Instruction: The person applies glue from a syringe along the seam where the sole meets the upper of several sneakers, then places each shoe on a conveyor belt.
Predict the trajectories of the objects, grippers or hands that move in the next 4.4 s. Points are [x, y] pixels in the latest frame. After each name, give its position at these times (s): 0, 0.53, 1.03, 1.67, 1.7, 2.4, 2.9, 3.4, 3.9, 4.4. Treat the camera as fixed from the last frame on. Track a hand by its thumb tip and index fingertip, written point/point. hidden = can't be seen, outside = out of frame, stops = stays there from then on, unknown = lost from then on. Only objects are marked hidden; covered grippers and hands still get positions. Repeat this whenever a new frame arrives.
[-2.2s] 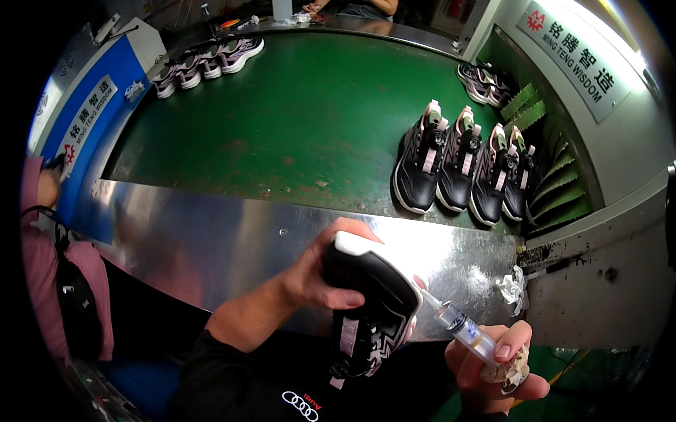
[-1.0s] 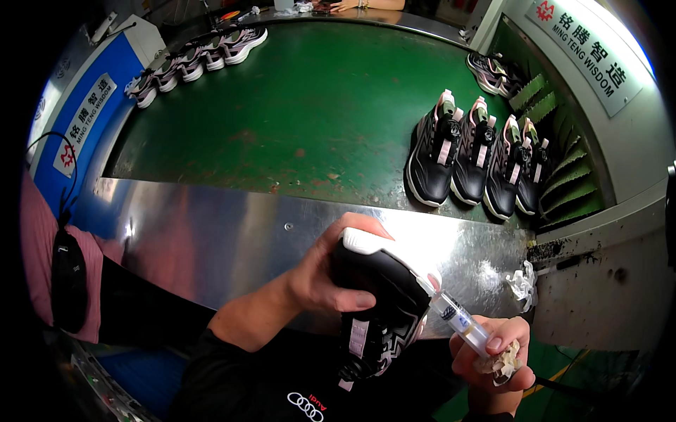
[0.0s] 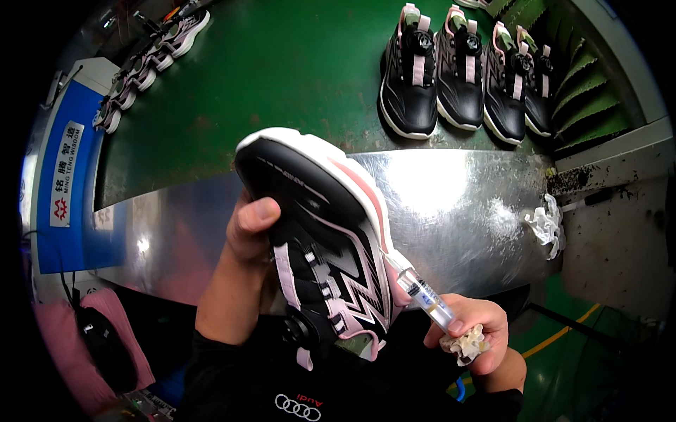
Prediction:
glue syringe with taped plunger: [432, 304] [430, 334] [429, 331] [412, 313] [410, 310] [408, 318] [421, 368] [480, 402] [480, 393] [470, 376]
black and pink sneaker: [322, 248] [332, 233] [338, 234] [291, 249] [292, 249] [334, 277] [346, 283] [389, 288] [410, 277] [416, 265]
left hand: [268, 204]/[319, 147] [252, 169]/[302, 144] [259, 150]/[296, 140] [204, 199]/[222, 188] [203, 205]/[221, 193] [268, 348]/[278, 297] [315, 371]/[345, 320] [403, 349]/[427, 316] [429, 332]/[446, 307] [443, 323]/[459, 304]
right hand: [482, 379]/[445, 331] [468, 402]/[441, 361] [459, 395]/[438, 358] [423, 378]/[419, 340] [421, 376]/[418, 338] [411, 387]/[411, 348] outside/[426, 397] outside outside/[460, 419] [434, 399]/[446, 395]

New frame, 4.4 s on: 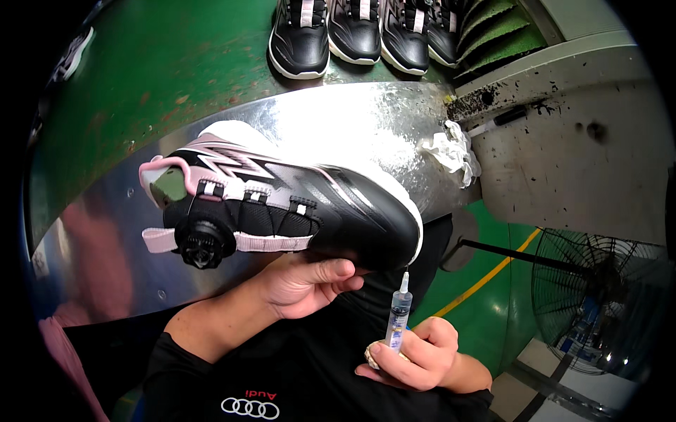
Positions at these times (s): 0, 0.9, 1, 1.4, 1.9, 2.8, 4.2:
glue syringe with taped plunger: [397, 323] [431, 255] [409, 218] [368, 169] [365, 163] [382, 185] [373, 175]
black and pink sneaker: [280, 206] [254, 228] [211, 246] [163, 164] [265, 24] [295, 21] [295, 21]
left hand: [342, 269]/[355, 245] [291, 299]/[316, 271] [238, 320]/[264, 278] [163, 244]/[184, 195] [241, 64]/[241, 78] [208, 150]/[212, 150] [236, 100]/[235, 47]
right hand: [368, 355]/[374, 349] [383, 309]/[409, 282] [373, 273]/[394, 238] [346, 212]/[361, 177] [344, 210]/[356, 179] [366, 225]/[375, 184] [356, 227]/[366, 192]

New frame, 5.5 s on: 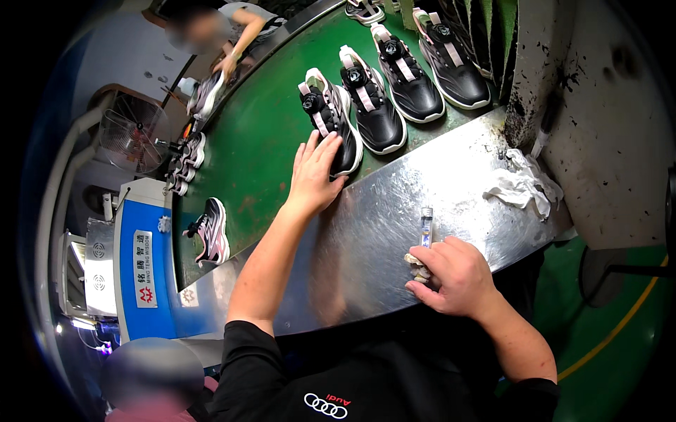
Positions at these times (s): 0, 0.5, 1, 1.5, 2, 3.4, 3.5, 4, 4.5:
glue syringe with taped plunger: [425, 236] [428, 236] [428, 238] [428, 235] [427, 238] [430, 232] [434, 231] [436, 227] [442, 228]
black and pink sneaker: [210, 232] [210, 232] [210, 232] [210, 232] [210, 232] [210, 232] [210, 232] [218, 229] [228, 242]
left hand: [340, 177]/[339, 138] [346, 176]/[346, 144] [349, 176]/[348, 145] [349, 172]/[349, 142] [352, 172]/[351, 140] [281, 224]/[269, 206] [236, 242]/[235, 239] [201, 259]/[208, 260] [195, 247]/[204, 261]
right hand: [415, 284]/[417, 254] [416, 284]/[418, 252] [417, 287]/[418, 256] [416, 283]/[417, 252] [418, 286]/[418, 254] [421, 278]/[422, 249] [422, 279]/[422, 250] [424, 274]/[424, 244] [427, 272]/[430, 243]

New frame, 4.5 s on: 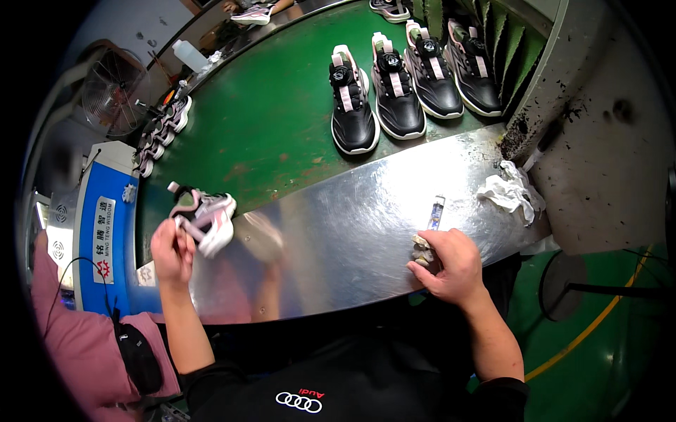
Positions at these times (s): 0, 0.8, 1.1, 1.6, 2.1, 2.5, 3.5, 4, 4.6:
glue syringe with taped plunger: [434, 222] [469, 232] [477, 229] [443, 234] [329, 275] [301, 273] [317, 260] [332, 259] [341, 262]
black and pink sneaker: [204, 218] [320, 210] [321, 211] [291, 236] [271, 269] [265, 278] [258, 268] [257, 257] [264, 248]
left hand: [168, 219]/[176, 236] [277, 167]/[283, 182] [290, 164]/[287, 155] [261, 199]/[264, 176] [270, 260]/[266, 210] [281, 279]/[266, 223] [264, 266]/[257, 211] [247, 251]/[254, 202] [239, 231]/[265, 195]
right hand: [415, 263]/[423, 235] [461, 249]/[466, 223] [470, 250]/[473, 221] [453, 298]/[457, 241] [415, 382]/[334, 297] [350, 345]/[313, 281] [378, 324]/[331, 273] [391, 323]/[348, 273] [389, 324]/[357, 277]

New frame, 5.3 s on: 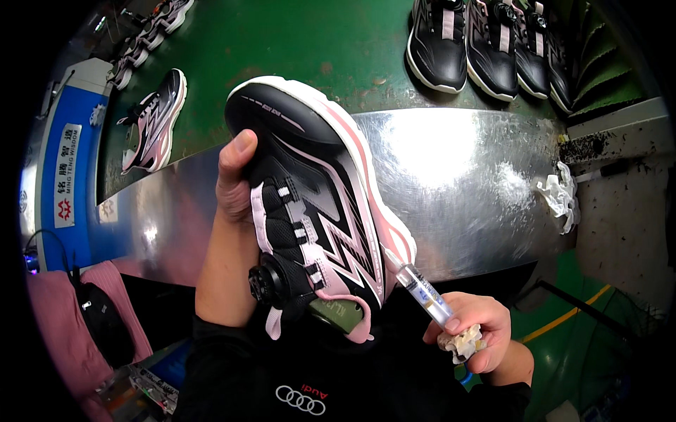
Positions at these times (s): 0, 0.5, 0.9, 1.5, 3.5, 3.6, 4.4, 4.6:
glue syringe with taped plunger: [430, 300] [430, 311] [430, 311] [416, 291] [482, 387] [491, 384] [485, 365] [481, 361]
black and pink sneaker: [320, 209] [323, 207] [320, 213] [291, 225] [380, 260] [391, 259] [421, 250] [417, 241]
left hand: [233, 133]/[288, 108] [242, 119]/[288, 102] [249, 115]/[285, 104] [203, 189]/[219, 174] [397, 332]/[423, 313] [410, 325]/[435, 308] [449, 302]/[467, 278] [455, 299]/[476, 278]
right hand: [474, 376]/[442, 327] [464, 386]/[442, 342] [456, 378]/[439, 337] [426, 359]/[422, 319] outside outside/[482, 421] [442, 407]/[463, 392] [446, 386]/[459, 381]

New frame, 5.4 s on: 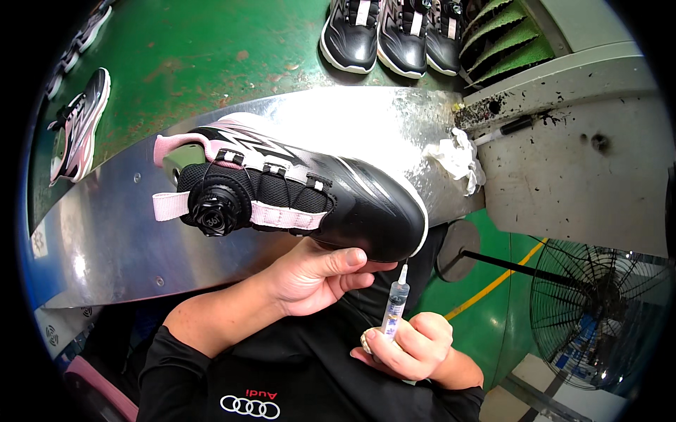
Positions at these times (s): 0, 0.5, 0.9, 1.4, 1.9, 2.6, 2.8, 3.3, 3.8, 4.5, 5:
glue syringe with taped plunger: [392, 314] [390, 314] [398, 320] [403, 185] [393, 170] [398, 170] [393, 170] [387, 169] [398, 176] [407, 207] [400, 216]
black and pink sneaker: [290, 192] [292, 189] [286, 184] [236, 224] [321, 22] stops
black and pink sneaker: [80, 127] [80, 127] [80, 127] [80, 127] [80, 127] [80, 127] [80, 127] [90, 118] [196, 166] [207, 165] [189, 188]
left hand: [357, 256]/[379, 231] [354, 254]/[377, 229] [355, 249]/[375, 227] [212, 314]/[234, 254] [298, 107]/[309, 108] [76, 146]/[98, 148] [61, 166]/[76, 167] [67, 132]/[73, 144] [225, 246]/[232, 258] [171, 90]/[174, 83] [153, 164]/[185, 90]
right hand: [366, 336]/[373, 334] [365, 336]/[373, 334] [370, 353]/[384, 347] [372, 228]/[390, 197] [365, 213]/[383, 181] [367, 214]/[387, 181] [365, 214]/[383, 182] [364, 212]/[379, 180] [374, 223]/[388, 189] [396, 256]/[402, 214] [500, 346]/[420, 240]

